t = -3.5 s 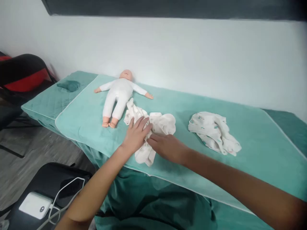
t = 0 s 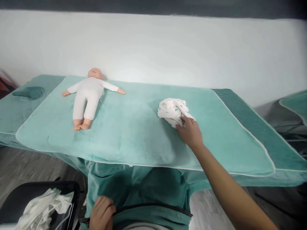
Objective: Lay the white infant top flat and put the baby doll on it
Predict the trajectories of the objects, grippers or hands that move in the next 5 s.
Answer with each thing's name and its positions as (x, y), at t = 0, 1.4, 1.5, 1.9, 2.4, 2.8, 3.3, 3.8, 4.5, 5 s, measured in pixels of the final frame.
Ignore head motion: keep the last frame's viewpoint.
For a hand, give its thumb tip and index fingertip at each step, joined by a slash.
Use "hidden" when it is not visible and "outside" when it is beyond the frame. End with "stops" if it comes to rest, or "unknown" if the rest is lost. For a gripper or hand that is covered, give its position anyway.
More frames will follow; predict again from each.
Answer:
white infant top with teal print: (172, 111) (117, 120) (116, 123) (129, 122) (127, 116) (126, 121) (120, 141) (133, 126) (143, 119) (138, 117)
right hand: (178, 125)/(179, 118) (119, 109)/(119, 109) (119, 113)/(118, 113) (137, 110)/(133, 106) (152, 101)/(145, 98) (150, 105)/(142, 104) (126, 125)/(126, 125) (155, 112)/(148, 110) (175, 106)/(170, 102) (142, 110)/(139, 108)

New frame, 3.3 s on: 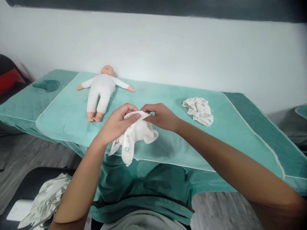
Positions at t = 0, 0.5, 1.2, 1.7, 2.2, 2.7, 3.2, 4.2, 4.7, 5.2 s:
white infant top with teal print: (137, 131) (146, 119) (154, 115) (148, 115) (147, 111) (146, 112) (146, 111) (145, 113) (144, 113) (146, 110)
left hand: (140, 114)/(138, 114) (118, 108)/(125, 102) (123, 103)/(125, 101) (140, 108)/(142, 106) (139, 101)/(138, 96) (141, 101)/(138, 98) (140, 101)/(136, 96) (143, 102)/(143, 97) (143, 102)/(143, 100) (144, 109)/(146, 106)
right hand: (142, 117)/(141, 118) (168, 108)/(161, 106) (187, 105)/(181, 101) (152, 107)/(149, 105) (152, 102)/(152, 97) (150, 102)/(151, 98) (150, 102)/(152, 96) (144, 101)/(143, 97) (144, 101)/(142, 98) (151, 105)/(148, 102)

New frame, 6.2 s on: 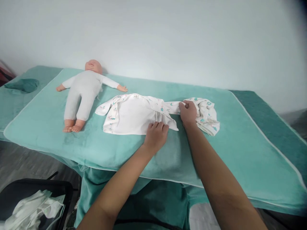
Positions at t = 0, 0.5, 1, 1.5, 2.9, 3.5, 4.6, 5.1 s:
left hand: (166, 130)/(166, 129) (172, 133)/(169, 131) (172, 132)/(168, 132) (170, 132)/(168, 132) (169, 131)/(166, 132) (169, 130)/(167, 131) (167, 130)/(165, 128) (167, 130)/(166, 128)
right hand: (181, 104)/(182, 103) (180, 103)/(180, 97) (179, 109)/(174, 102) (181, 105)/(182, 106) (181, 103)/(182, 98) (165, 106)/(162, 101) (157, 112)/(158, 111) (168, 106)/(167, 102)

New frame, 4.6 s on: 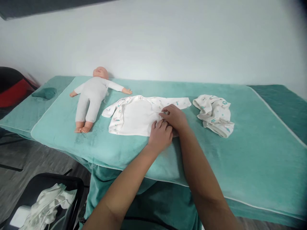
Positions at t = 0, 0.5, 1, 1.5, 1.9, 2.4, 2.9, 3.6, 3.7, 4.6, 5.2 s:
white infant top with teal print: (139, 116) (141, 116) (140, 117) (136, 118) (136, 116) (136, 116) (138, 118) (137, 119) (137, 119) (135, 121) (138, 120)
left hand: (171, 131)/(170, 129) (171, 131)/(171, 129) (164, 131)/(166, 128) (116, 132)/(120, 125) (106, 117)/(109, 110) (100, 111)/(98, 108) (117, 133)/(121, 129) (124, 136)/(121, 129) (123, 135)/(122, 130) (112, 132)/(112, 128) (119, 136)/(123, 131)
right hand: (161, 113)/(163, 112) (173, 107)/(171, 102) (160, 114)/(157, 109) (151, 110)/(150, 107) (121, 105)/(125, 106) (127, 102)/(130, 104) (130, 103)/(133, 102) (131, 102)/(133, 101) (131, 103)/(133, 101) (127, 105)/(127, 103) (130, 108)/(127, 104)

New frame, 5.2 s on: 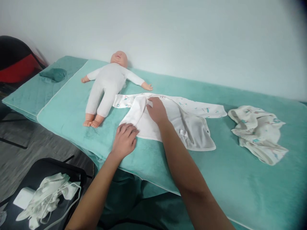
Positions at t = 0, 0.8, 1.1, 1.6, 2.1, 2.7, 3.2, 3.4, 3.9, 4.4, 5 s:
baby doll in white bodysuit: (110, 79) (110, 79) (110, 79) (110, 79) (110, 79) (109, 82) (106, 65) (140, 82) (168, 109) (168, 112) (169, 113)
white infant top with teal print: (160, 123) (159, 123) (159, 121) (158, 120) (157, 120) (149, 117) (149, 117) (149, 117) (149, 117) (149, 117) (143, 119)
left hand: (134, 137)/(140, 132) (133, 135)/(136, 134) (133, 135)/(137, 134) (131, 134)/(135, 134) (126, 134)/(133, 133) (96, 91)/(98, 88) (83, 78)/(88, 70) (122, 101)/(123, 86) (156, 120)/(153, 109) (153, 115)/(153, 110) (143, 103)/(143, 101)
right hand: (149, 106)/(146, 100) (143, 108)/(143, 99) (144, 106)/(142, 98) (156, 102)/(152, 98) (162, 111)/(159, 106) (116, 63)/(125, 66) (119, 35)/(125, 36) (153, 46)/(159, 43) (183, 82)/(191, 75) (139, 100)/(139, 96) (146, 92)/(144, 89)

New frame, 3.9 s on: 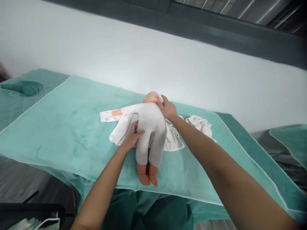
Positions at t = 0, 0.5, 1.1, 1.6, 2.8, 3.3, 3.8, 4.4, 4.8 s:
white infant top with teal print: (130, 129) (130, 129) (135, 129) (136, 126) (136, 123) (135, 125) (136, 127) (136, 127) (165, 134)
left hand: (144, 130)/(140, 121) (141, 126)/(140, 122) (131, 116)/(130, 114) (123, 114)/(124, 113) (125, 110)/(126, 115) (129, 113)/(131, 112) (127, 114)/(126, 116) (127, 112)/(128, 113) (135, 105)/(136, 108)
right hand: (158, 101)/(161, 96) (127, 114)/(126, 110) (133, 107)/(130, 105) (133, 111)/(136, 112) (136, 112)/(137, 112) (149, 106)/(147, 104) (170, 117)/(169, 116) (164, 118)/(168, 112) (157, 124)/(160, 112)

